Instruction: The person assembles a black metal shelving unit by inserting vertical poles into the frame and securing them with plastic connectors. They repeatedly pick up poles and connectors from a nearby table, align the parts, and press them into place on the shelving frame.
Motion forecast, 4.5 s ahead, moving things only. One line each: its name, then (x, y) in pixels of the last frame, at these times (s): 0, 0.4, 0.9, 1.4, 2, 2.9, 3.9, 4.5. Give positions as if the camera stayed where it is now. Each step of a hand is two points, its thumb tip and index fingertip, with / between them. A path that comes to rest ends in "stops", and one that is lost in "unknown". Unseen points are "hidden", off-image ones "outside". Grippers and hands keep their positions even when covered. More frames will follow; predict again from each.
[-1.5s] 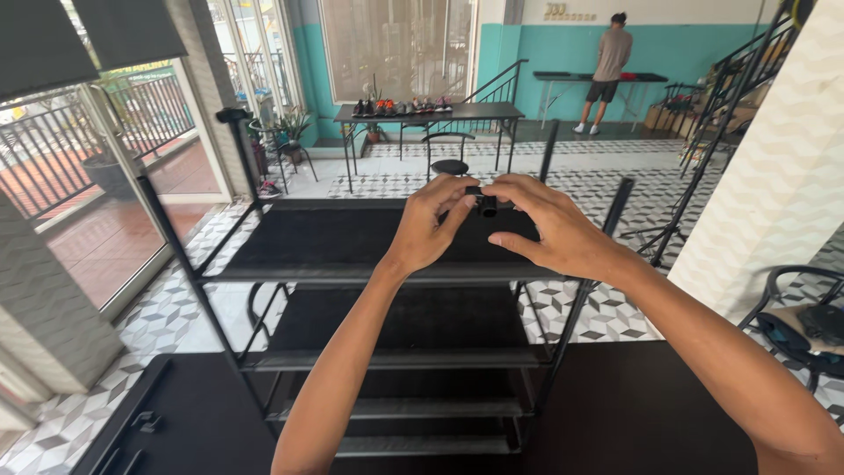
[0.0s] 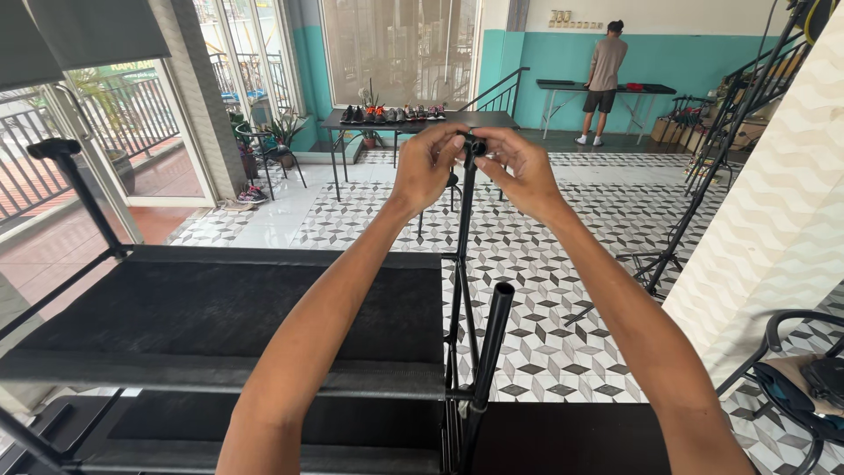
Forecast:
left hand: (461, 138)/(466, 127) (460, 142)/(468, 130) (459, 147)/(473, 135) (464, 153)/(470, 142) (458, 149)/(467, 141) (444, 185)/(448, 159) outside outside
right hand: (478, 164)/(474, 133) (478, 163)/(474, 134) (479, 164)/(473, 141) (480, 171)/(478, 147) (474, 170)/(474, 143) (514, 211)/(519, 182) outside outside

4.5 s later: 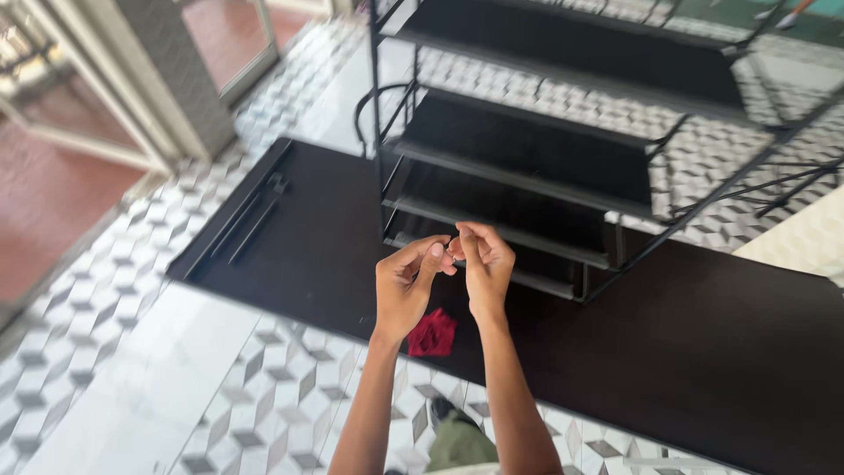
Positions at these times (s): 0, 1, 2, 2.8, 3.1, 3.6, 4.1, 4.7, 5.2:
short black metal pole: (253, 231) (253, 231) (253, 231) (256, 222) (237, 198) (233, 141) (236, 106) (244, 91) (267, 80)
black plastic elbow connector: (281, 187) (281, 187) (281, 187) (281, 193) (283, 205) (251, 170) (249, 146) (262, 143) (286, 146)
left hand: (439, 247)/(451, 239) (265, 201)/(276, 203) (229, 208)/(226, 204) (227, 201)/(225, 198) (209, 173)/(209, 172) (196, 102)/(205, 99) (187, 57)/(187, 55) (190, 42)/(189, 38) (210, 34)/(209, 23)
right hand: (463, 230)/(457, 226) (290, 202)/(286, 205) (297, 203)/(295, 206) (267, 183)/(267, 168) (264, 191)/(267, 182) (223, 139)/(221, 142) (200, 108)/(208, 103) (212, 102)/(219, 92) (234, 108)/(244, 96)

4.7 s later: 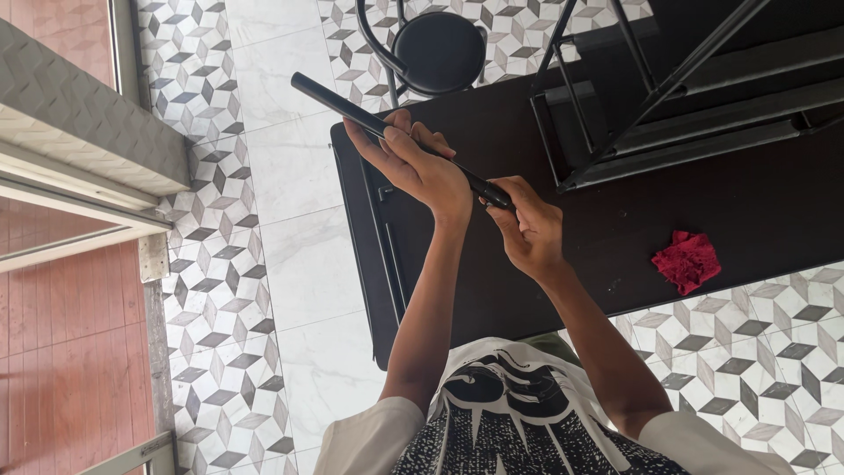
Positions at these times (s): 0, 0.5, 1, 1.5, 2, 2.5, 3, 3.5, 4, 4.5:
short black metal pole: (396, 137) (450, 103) (606, 8) outside outside outside outside outside outside outside
black plastic elbow connector: (500, 199) (563, 187) (724, 136) outside outside outside outside outside outside outside
left hand: (389, 131)/(347, 118) (471, 105)/(419, 80) outside outside outside outside outside outside outside outside
right hand: (487, 203)/(486, 181) (551, 198)/(553, 170) (672, 148)/(730, 72) outside outside outside outside outside outside outside

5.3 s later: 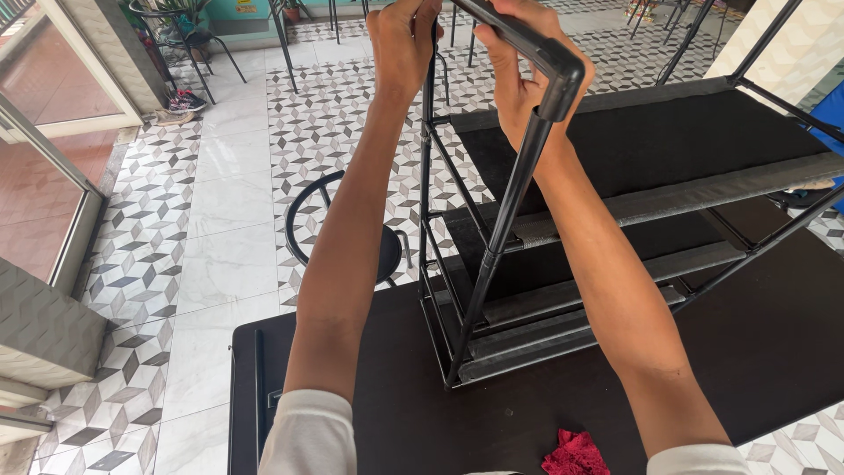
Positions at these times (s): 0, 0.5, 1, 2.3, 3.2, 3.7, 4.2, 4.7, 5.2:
short black metal pole: (502, 24) (501, 26) (485, 13) (499, 33) (493, 36) (499, 32) (504, 28) (490, 37) (490, 36)
black plastic elbow connector: (562, 75) (554, 72) (547, 64) (537, 66) (538, 89) (534, 99) (538, 70) (534, 87) (533, 84)
left hand: outside/(440, 3) outside/(436, 6) (459, 103)/(466, 83) (545, 97)/(555, 121) (542, 116)/(557, 115) (510, 119)/(531, 109) (489, 45)/outside (477, 33)/outside (480, 35)/(491, 0)
right hand: (482, 31)/(495, 7) (474, 29)/(484, 7) (474, 17)/outside (547, 137)/(484, 26) (558, 62)/(524, 66) (553, 84)/(526, 76) (499, 93)/(535, 38) (501, 99)/(524, 48) (502, 103)/(525, 54)

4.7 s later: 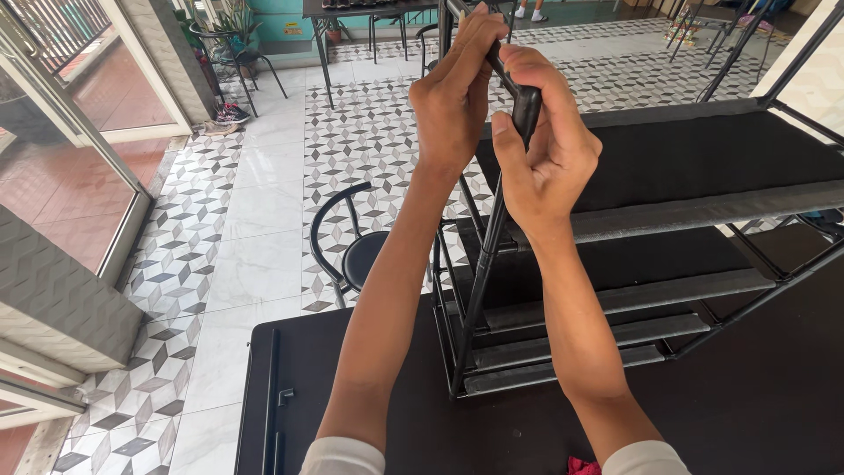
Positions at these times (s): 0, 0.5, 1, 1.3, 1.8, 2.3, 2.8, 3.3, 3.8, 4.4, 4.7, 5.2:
short black metal pole: (277, 454) (277, 454) (277, 454) (277, 454) (277, 454) (277, 454) (277, 454) (277, 454) (277, 454) outside outside outside
black plastic elbow connector: (283, 395) (283, 395) (283, 395) (283, 395) (283, 395) (283, 395) (283, 395) (283, 395) (283, 395) (283, 395) (283, 395) (289, 412)
left hand: (484, 52)/(496, 22) (486, 54)/(494, 22) (459, 172)/(469, 157) (501, 242)/(493, 223) (493, 250)/(487, 245) (468, 286)/(468, 261) (313, 387)/(325, 375) (237, 456)/(245, 444) outside outside outside outside
right hand: (497, 113)/(516, 66) (498, 116)/(517, 71) (486, 159)/(514, 110) (499, 162)/(497, 124) (502, 175)/(496, 135) (489, 210)/(519, 162) (355, 382)/(359, 368) (298, 432)/(289, 422) outside outside/(299, 470) (288, 434)/(284, 418) (291, 415)/(286, 404)

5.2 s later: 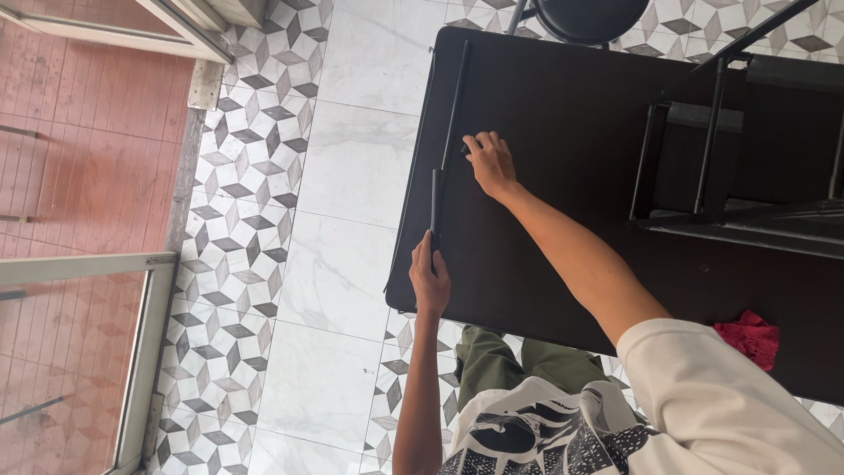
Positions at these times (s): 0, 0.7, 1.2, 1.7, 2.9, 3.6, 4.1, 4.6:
short black metal pole: (435, 218) (581, 238) outside outside outside outside hidden hidden
black plastic elbow connector: (467, 148) (607, 235) (829, 371) outside outside outside outside hidden
left hand: (436, 251)/(429, 229) (548, 244)/(552, 211) (795, 356)/(810, 335) outside outside outside unknown
right hand: (470, 153)/(465, 138) (604, 241)/(602, 220) (840, 381)/outside outside outside outside unknown

